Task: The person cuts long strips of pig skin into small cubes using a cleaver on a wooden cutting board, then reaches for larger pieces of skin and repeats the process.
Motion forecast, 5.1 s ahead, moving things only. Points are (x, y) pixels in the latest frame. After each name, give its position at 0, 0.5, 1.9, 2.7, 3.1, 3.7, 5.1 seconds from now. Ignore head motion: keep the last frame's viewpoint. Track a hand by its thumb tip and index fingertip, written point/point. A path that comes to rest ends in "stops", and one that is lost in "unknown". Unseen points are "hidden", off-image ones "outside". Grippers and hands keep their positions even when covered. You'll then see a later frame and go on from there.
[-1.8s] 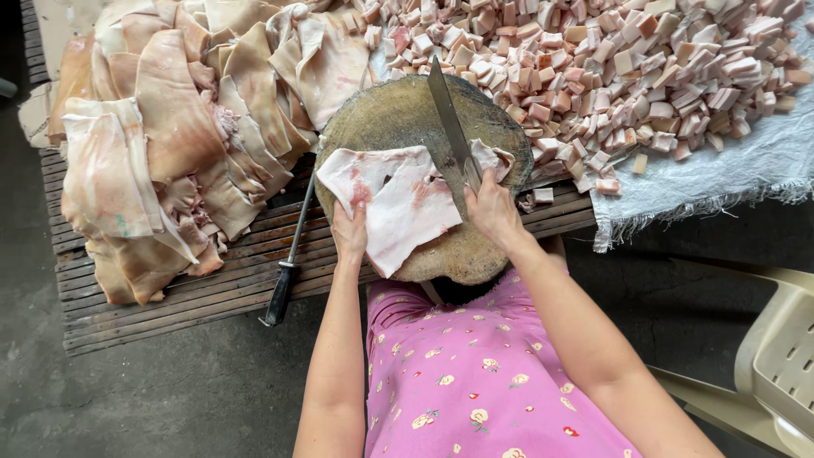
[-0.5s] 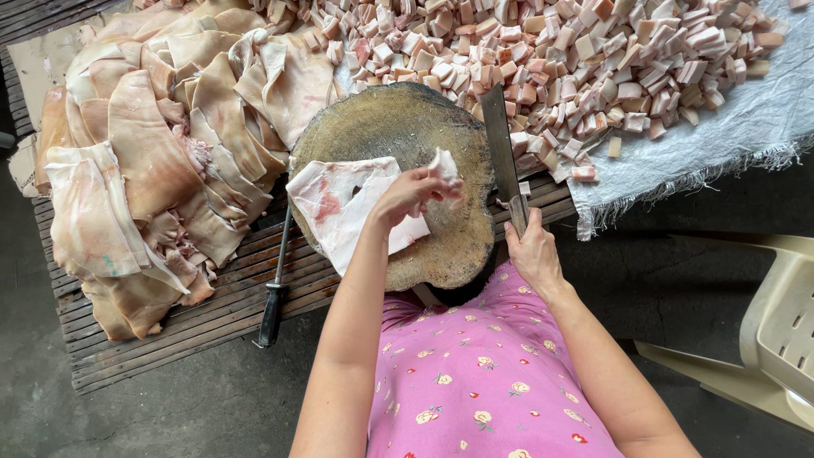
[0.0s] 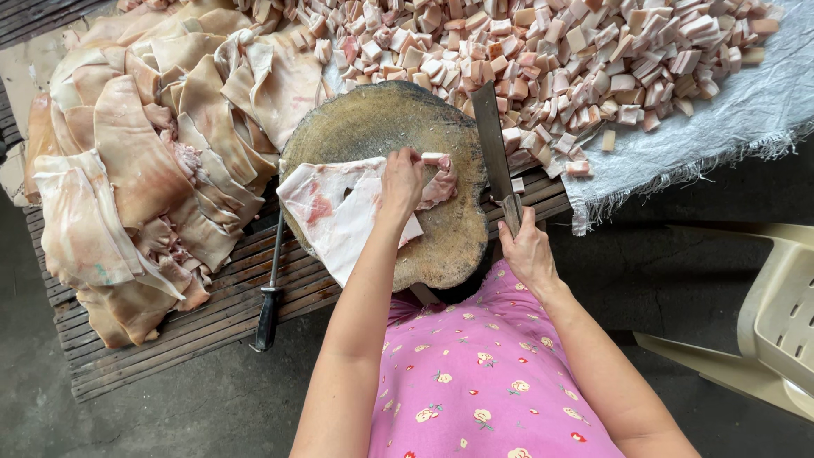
steel cleaver: (495, 155) (510, 155) (473, 183) (450, 164) (436, 108) (471, 180) (441, 114)
small ragged pig skin piece: (438, 178) (458, 190) (465, 183) (458, 178) (444, 182) (449, 183) (455, 172)
left hand: (421, 163)/(416, 157) (432, 163)/(436, 168) (447, 166)/(441, 160) (441, 179)/(444, 170) (432, 180)/(432, 177) (423, 182)/(428, 177) (370, 210)/(364, 198)
right hand: (502, 224)/(517, 212) (516, 219)/(522, 217) (494, 253)/(508, 233) (469, 230)/(484, 215) (455, 167)/(471, 156) (492, 245)/(507, 227) (455, 177)/(468, 166)

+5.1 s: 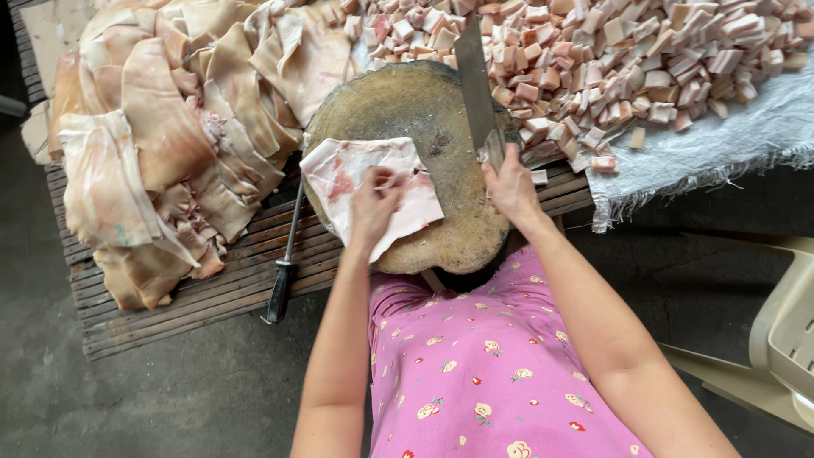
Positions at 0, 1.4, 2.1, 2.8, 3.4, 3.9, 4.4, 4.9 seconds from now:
steel cleaver: (478, 97) (514, 129) (491, 120) (477, 131) (468, 134) (517, 90) (593, 142) (594, 136)
small ragged pig skin piece: (486, 158) (470, 158) (461, 150) (465, 153) (472, 144) (481, 134) (514, 133) hidden
left hand: (397, 188)/(392, 176) (443, 174)/(447, 164) (439, 162)/(433, 157) (448, 158)/(442, 157) (457, 155)/(452, 155) (464, 159)/(455, 135) (514, 139)/(511, 123) (471, 99)/(465, 85)
right hand: (485, 163)/(500, 153) (537, 202)/(554, 177) (509, 185)/(528, 178) (493, 190)/(512, 185) (488, 193)/(503, 184) (525, 178)/(538, 173) (580, 213)/(582, 222) (584, 212)/(588, 214)

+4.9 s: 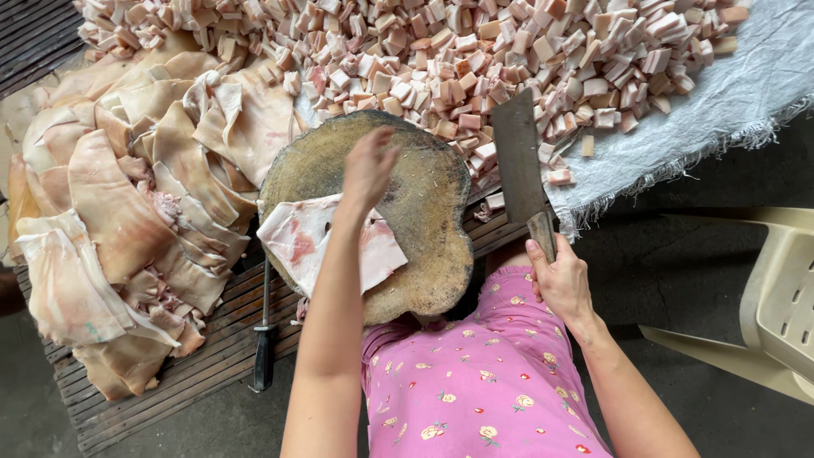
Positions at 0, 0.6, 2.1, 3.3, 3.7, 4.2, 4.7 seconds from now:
steel cleaver: (521, 168) (450, 176) (447, 173) (390, 200) (356, 170) (366, 173) (374, 153)
white pig skin sheet with red stains: (324, 246) (336, 251) (380, 219) (374, 234) stops
left hand: (399, 150)/(391, 136) (353, 247)/(324, 236) (329, 203)/(311, 210) (385, 211)/(360, 178) (381, 203)/(357, 175) (373, 201)/(364, 183) (360, 234)/(369, 217)
right hand: (528, 245)/(535, 242) (475, 241)/(493, 231) (472, 241)/(487, 225) (426, 256)/(440, 243) (396, 222)/(407, 201) (405, 224)/(420, 210) (440, 246)/(449, 219)

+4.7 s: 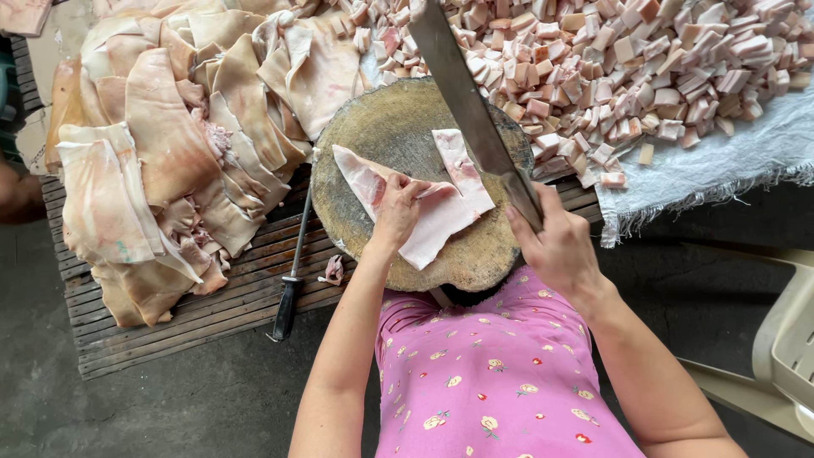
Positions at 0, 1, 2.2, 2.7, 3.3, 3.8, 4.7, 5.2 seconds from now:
steel cleaver: (471, 112) (489, 172) (382, 102) (429, 138) (443, 193) (456, 187) (506, 167) (516, 176)
white pig skin sheet with red stains: (415, 207) (410, 195) (403, 189) (395, 197) (396, 199) (401, 198) (350, 198) (350, 198)
long narrow pig skin strip: hidden hidden hidden hidden (433, 159) (433, 159) (440, 190) (430, 210)
left hand: (415, 199)/(428, 184) (359, 151)/(336, 126) (394, 180)/(384, 177) (367, 184)/(368, 189) (363, 186)/(360, 185) (390, 191)/(375, 176) (428, 176)/(434, 170) (418, 171)/(401, 163)
right hand: (514, 214)/(526, 192) (515, 240)/(525, 227) (413, 160)/(427, 152) (460, 200)/(472, 201) (476, 249)/(492, 237) (490, 255)/(501, 247) (524, 242)/(536, 235) (531, 247)/(545, 244)

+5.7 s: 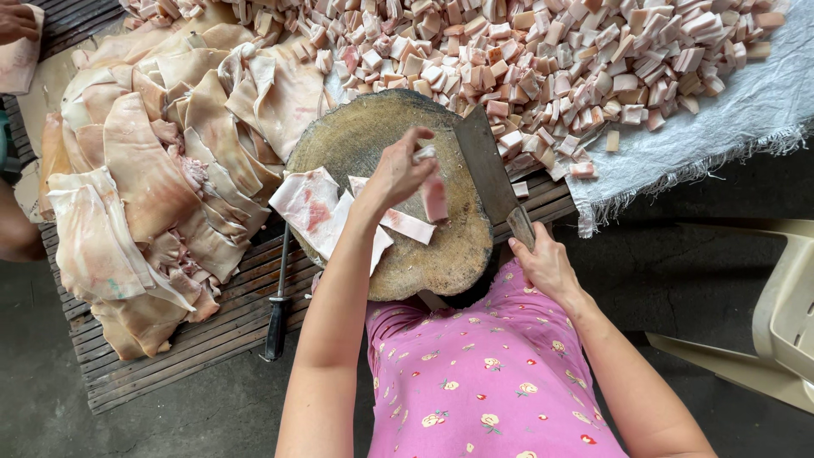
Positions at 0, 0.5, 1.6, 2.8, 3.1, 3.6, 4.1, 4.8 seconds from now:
steel cleaver: (488, 173) (514, 164) (466, 87) (461, 82) (446, 150) (427, 131) (424, 112) (415, 157)
wide pig skin strip: (431, 184) (434, 163) (429, 153) stops
left hand: (431, 160)/(431, 142) (406, 181)/(398, 171) (416, 182)/(409, 178) (423, 174)/(416, 168) (420, 173)/(412, 169) (412, 174)/(408, 163) (428, 178)/(424, 172) (425, 183)/(418, 176)
right hand: (511, 241)/(523, 242) (530, 231)/(539, 234) (493, 183)/(508, 176) (486, 181)/(498, 176) (480, 213)/(496, 209) (463, 209)/(477, 202) (459, 183)/(473, 169) (457, 211)/(472, 202)

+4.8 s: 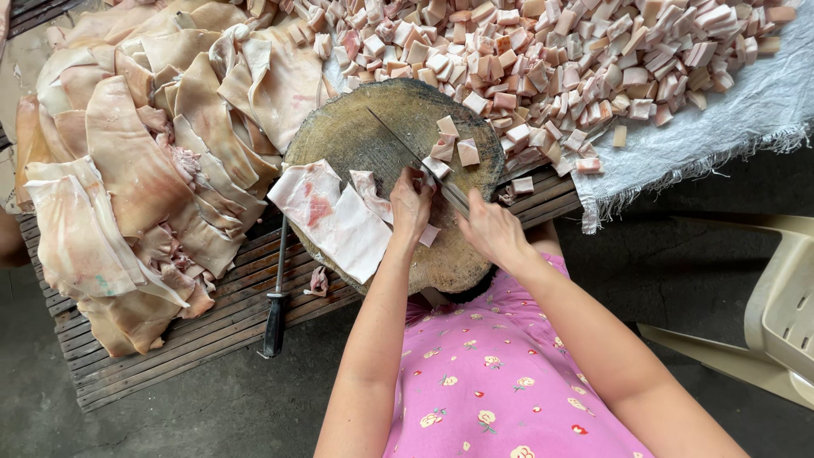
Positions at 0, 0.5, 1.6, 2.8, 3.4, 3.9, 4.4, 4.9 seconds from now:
steel cleaver: (417, 158) (450, 115) (506, 152) (459, 154) (448, 156) (461, 88) (456, 90) (445, 142)
long narrow pig skin strip: (383, 207) (383, 207) (414, 198) (427, 186) stops
left hand: (427, 184)/(419, 176) (414, 187)/(416, 162) (402, 164)/(399, 158) (396, 205)/(391, 198) (405, 196)/(401, 191) (412, 189)/(409, 183) (419, 184)/(418, 179) (419, 184)/(415, 177)
right hand: (460, 214)/(476, 205) (486, 201)/(497, 189) (517, 224)/(533, 220) (484, 210)/(499, 206) (476, 216)/(493, 209) (486, 201)/(498, 192) (489, 201)/(503, 192) (483, 217)/(496, 204)

